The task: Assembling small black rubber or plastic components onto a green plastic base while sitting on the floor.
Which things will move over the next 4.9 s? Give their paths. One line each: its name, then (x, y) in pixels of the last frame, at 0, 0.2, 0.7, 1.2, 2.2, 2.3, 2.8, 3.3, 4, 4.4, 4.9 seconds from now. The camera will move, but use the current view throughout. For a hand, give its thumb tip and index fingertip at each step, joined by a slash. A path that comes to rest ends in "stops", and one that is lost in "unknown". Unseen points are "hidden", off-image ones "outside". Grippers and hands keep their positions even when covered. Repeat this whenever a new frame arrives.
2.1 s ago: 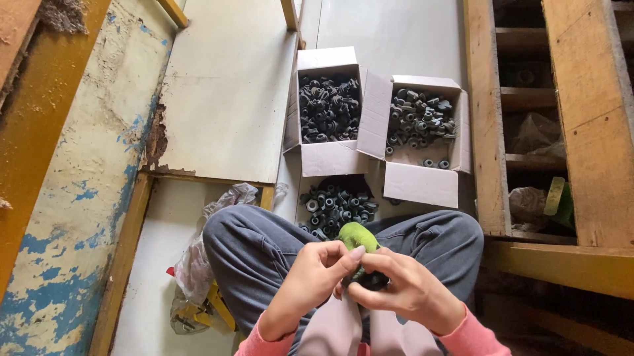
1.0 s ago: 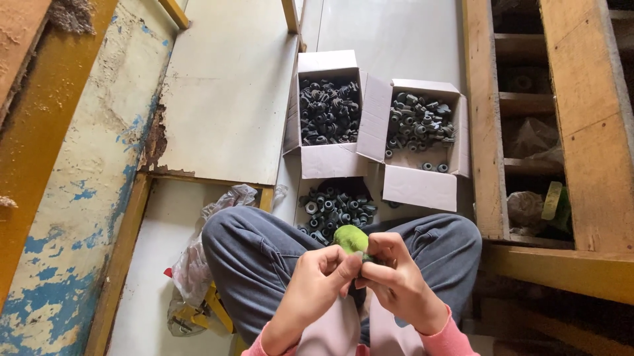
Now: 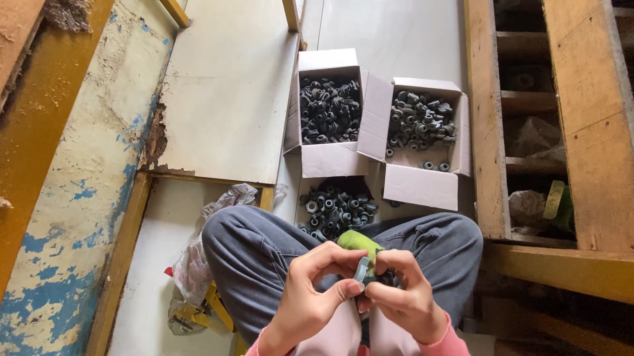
green cleaning cloth: (361, 247) (359, 245) (361, 251) (361, 252) (370, 271) (370, 262) (352, 274) (351, 236) (358, 244) (356, 241) (373, 250)
gray threaded plastic fitting: (363, 271) (362, 269) (356, 268) (357, 264) (355, 257) (356, 256) (340, 245) (345, 254) (357, 271) (360, 261) (354, 265)
left hand: (362, 281)/(367, 255) (360, 275)/(366, 252) (354, 265)/(358, 257) (353, 265)/(356, 245) (349, 256)/(358, 232) (348, 254)/(357, 232) (326, 252)/(335, 233) (332, 261)/(334, 251) (338, 260)/(355, 265) (365, 271)/(357, 248) (339, 270)/(371, 247)
right hand: (361, 292)/(370, 294) (378, 294)/(376, 266) (370, 283)/(365, 278) (369, 279)/(376, 267) (384, 283)/(393, 279) (366, 284)/(367, 275) (377, 269)/(373, 262) (355, 264)/(357, 268) (369, 272)/(371, 264) (383, 265)/(374, 254) (377, 261)/(375, 249)

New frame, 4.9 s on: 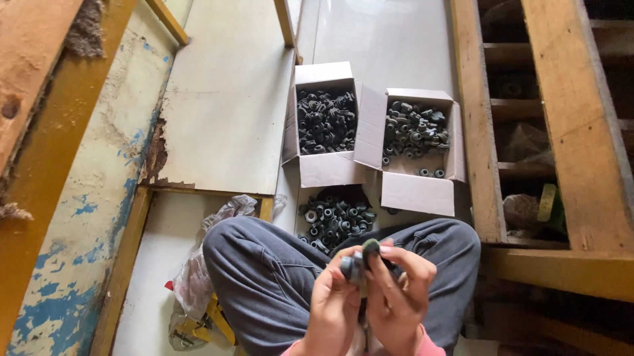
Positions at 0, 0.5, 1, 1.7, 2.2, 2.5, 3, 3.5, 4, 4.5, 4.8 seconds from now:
green cleaning cloth: (371, 253) (347, 249) (363, 240) (383, 269) (369, 253) (371, 254) (375, 241) (373, 244) (367, 241) (379, 240) (386, 224)
gray threaded plastic fitting: (353, 268) (339, 245) (351, 241) (359, 258) (358, 249) (361, 243) (357, 241) (353, 227) hidden hidden hidden
left hand: (339, 273)/(369, 251) (324, 251)/(362, 234) (338, 249)/(364, 221) (355, 273)/(354, 244) (358, 261)/(356, 223) (363, 251)/(372, 245) (369, 255)/(363, 236) (344, 220)/(353, 215) (317, 218)/(316, 211) (406, 167)/(407, 166) (421, 169)/(430, 164)
right hand: (375, 264)/(372, 252) (353, 269)/(354, 255) (364, 258)/(368, 233) (414, 247)/(409, 238) (376, 253)/(374, 241) (375, 253)/(366, 251) (367, 242)/(373, 236) (379, 229)/(370, 230) (392, 226)/(384, 225) (397, 224)/(389, 223) (397, 216)/(391, 218)

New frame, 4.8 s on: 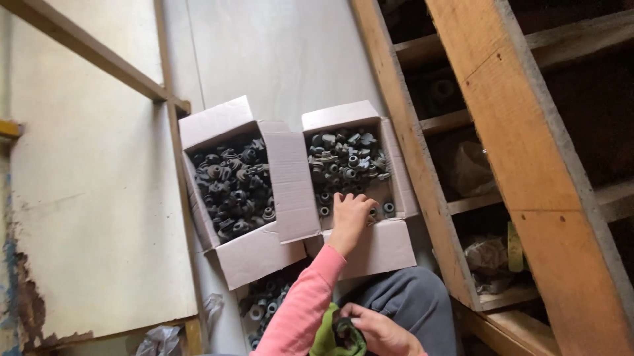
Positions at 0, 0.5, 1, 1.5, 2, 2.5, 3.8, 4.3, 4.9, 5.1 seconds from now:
green cleaning cloth: (337, 335) (338, 341) (339, 339) outside outside outside outside outside outside outside
gray threaded plastic fitting: (372, 212) (371, 243) (306, 282) outside outside outside outside outside outside outside
left hand: (367, 214)/(375, 206) (365, 245)/(366, 239) (303, 306)/(289, 295) outside outside outside outside outside outside outside
right hand: (347, 320)/(342, 320) (351, 330)/(343, 318) (381, 302)/(380, 292) outside outside outside outside outside outside outside

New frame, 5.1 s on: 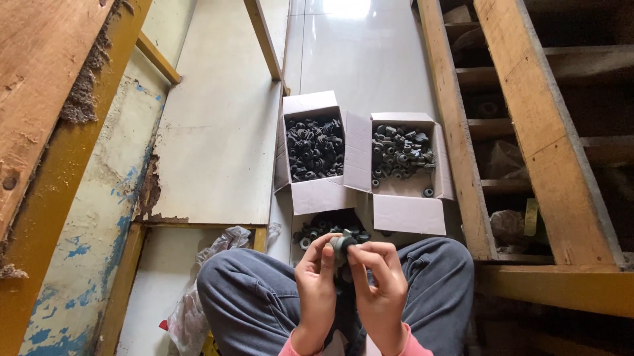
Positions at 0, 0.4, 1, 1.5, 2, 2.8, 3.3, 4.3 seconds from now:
green cleaning cloth: (350, 252) (354, 253) (357, 249) (366, 264) (347, 256) (349, 259) (372, 274) (355, 264)
gray threaded plastic fitting: (339, 247) (341, 255) (347, 266) (353, 271) (347, 272) (368, 255) (351, 262) (354, 275)
left hand: (329, 249)/(339, 237) (356, 267)/(339, 245) (358, 276)/(347, 253) (361, 278)/(346, 264) (345, 272)/(345, 260) (357, 274)/(353, 232) (348, 275)/(348, 248) (348, 282)/(342, 280)
right hand: (352, 257)/(350, 253) (364, 264)/(360, 259) (370, 269)/(365, 251) (376, 263)/(361, 259) (363, 271)/(363, 267) (389, 259)/(387, 248) (390, 272)/(390, 268) (377, 291)/(366, 286)

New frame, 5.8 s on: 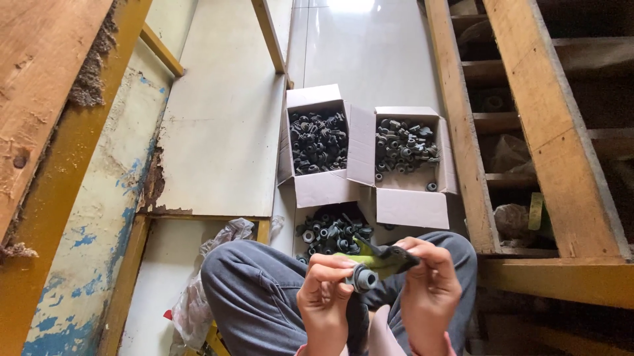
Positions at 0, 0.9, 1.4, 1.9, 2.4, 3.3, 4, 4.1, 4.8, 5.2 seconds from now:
green cleaning cloth: (383, 260) (347, 272) (354, 269) (351, 256) (345, 300) (360, 285) (345, 273) (348, 281) (378, 278) (348, 263)
gray threaded plastic fitting: (364, 278) (339, 269) (352, 274) (345, 275) (344, 282) (354, 266) (353, 267) (354, 269) (358, 278) (355, 275)
left hand: (347, 282)/(350, 279) (334, 271)/(336, 273) (352, 287)/(356, 288) (327, 276)/(333, 272) (330, 265)/(340, 269) (362, 276)/(354, 260) (350, 277)/(347, 256) (347, 278)/(349, 258) (348, 291)/(346, 287) (352, 276)/(351, 284)
right hand: (413, 260)/(411, 257) (353, 283)/(355, 280) (366, 268)/(373, 269) (367, 268)/(372, 263) (356, 277)/(350, 265) (367, 267)/(374, 264) (369, 271)/(362, 263) (374, 276)/(368, 273) (400, 283)/(388, 271) (363, 276)/(366, 281)

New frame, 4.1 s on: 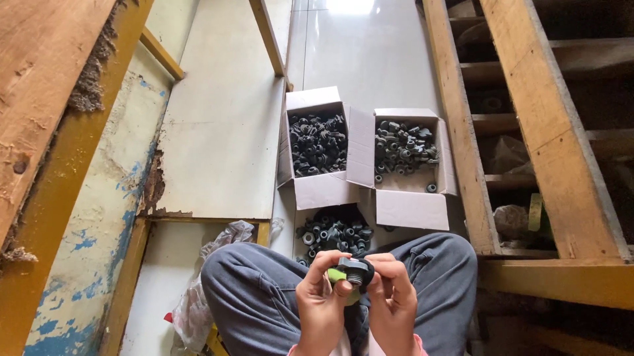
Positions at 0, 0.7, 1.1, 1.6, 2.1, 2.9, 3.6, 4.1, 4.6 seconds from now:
green cleaning cloth: (347, 283) (377, 279) (347, 264) (348, 263) (354, 280) (343, 259) (353, 288) (350, 283) (369, 284)
left hand: (345, 280)/(348, 260) (347, 293)/(345, 289) (351, 278)/(350, 286) (331, 274)/(332, 273) (345, 282)/(345, 288) (339, 270)/(342, 275) (345, 291)/(348, 254) (357, 283)/(362, 264) (349, 290)/(359, 266)
right hand: (373, 278)/(367, 275) (398, 285)/(387, 273) (362, 278)/(365, 282) (358, 278)/(355, 264) (366, 284)/(366, 275) (353, 288)/(352, 280) (375, 279)/(374, 268) (370, 274)/(373, 270) (378, 282)/(380, 275)

